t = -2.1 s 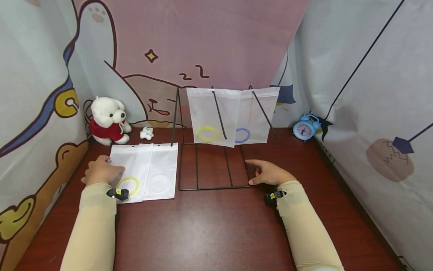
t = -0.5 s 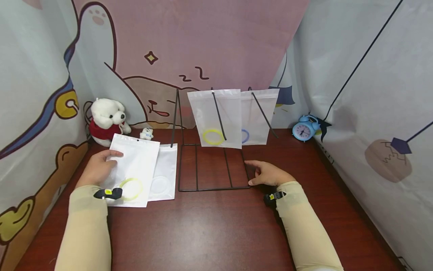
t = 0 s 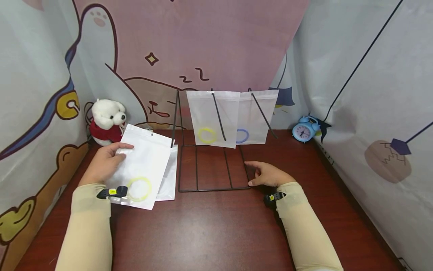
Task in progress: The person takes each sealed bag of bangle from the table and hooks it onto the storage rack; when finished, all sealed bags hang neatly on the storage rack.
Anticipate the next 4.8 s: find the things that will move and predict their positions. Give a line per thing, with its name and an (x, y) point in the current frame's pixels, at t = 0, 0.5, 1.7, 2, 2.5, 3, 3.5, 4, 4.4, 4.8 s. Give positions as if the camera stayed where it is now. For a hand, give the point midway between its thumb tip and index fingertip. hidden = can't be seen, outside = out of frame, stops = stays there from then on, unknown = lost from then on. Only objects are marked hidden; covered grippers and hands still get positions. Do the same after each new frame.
white sealed bag with yellow bangle: (141, 166) (153, 163) (159, 167) (161, 165) (164, 161) (172, 160) (178, 165) (179, 163) (178, 156) (179, 152)
left hand: (132, 151) (141, 150) (144, 156) (146, 154) (149, 150) (157, 150) (165, 161) (170, 163) (169, 157) (171, 158)

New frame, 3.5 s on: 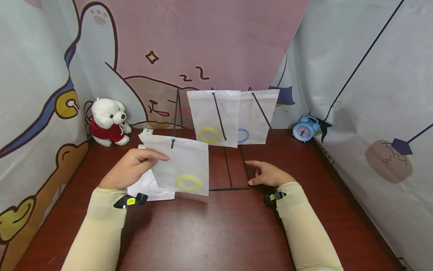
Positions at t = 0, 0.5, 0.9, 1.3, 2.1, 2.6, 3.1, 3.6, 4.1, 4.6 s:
white sealed bag with yellow bangle: (179, 164) (179, 162) (178, 156) (179, 152) (182, 152) (179, 149) (177, 143) (177, 143) (177, 143) (176, 137)
left hand: (165, 160) (170, 163) (169, 157) (171, 158) (176, 169) (174, 165) (171, 157) (175, 164) (174, 163) (172, 159)

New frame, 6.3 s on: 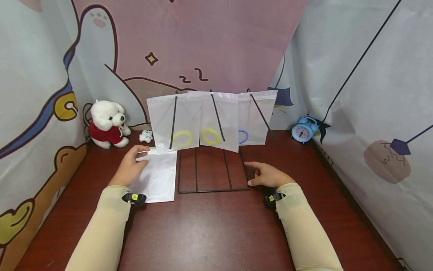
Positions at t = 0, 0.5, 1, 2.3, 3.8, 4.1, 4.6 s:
white sealed bag with white bangle: (156, 175) (156, 175) (154, 175) (145, 168) (123, 158) (118, 154) (125, 155)
left hand: (151, 155) (147, 163) (147, 166) (135, 158) (106, 148) (102, 146) (110, 142)

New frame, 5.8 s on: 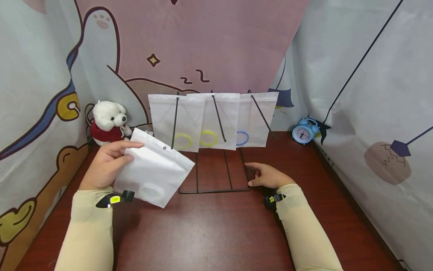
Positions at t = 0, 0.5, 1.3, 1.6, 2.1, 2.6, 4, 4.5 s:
white sealed bag with white bangle: (154, 169) (158, 172) (163, 166) (164, 164) (169, 158) (178, 159) (178, 150) (177, 146)
left hand: (142, 150) (146, 157) (148, 150) (150, 149) (155, 145) (162, 151) (171, 156) (170, 153)

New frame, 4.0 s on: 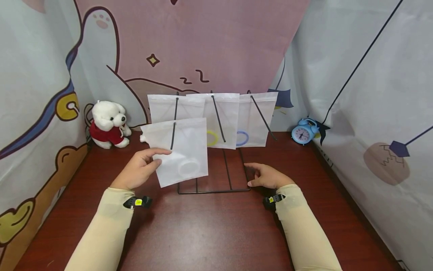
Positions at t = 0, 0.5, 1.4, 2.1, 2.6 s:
white sealed bag with white bangle: (178, 151) (176, 146) (177, 145) (176, 138) (175, 131)

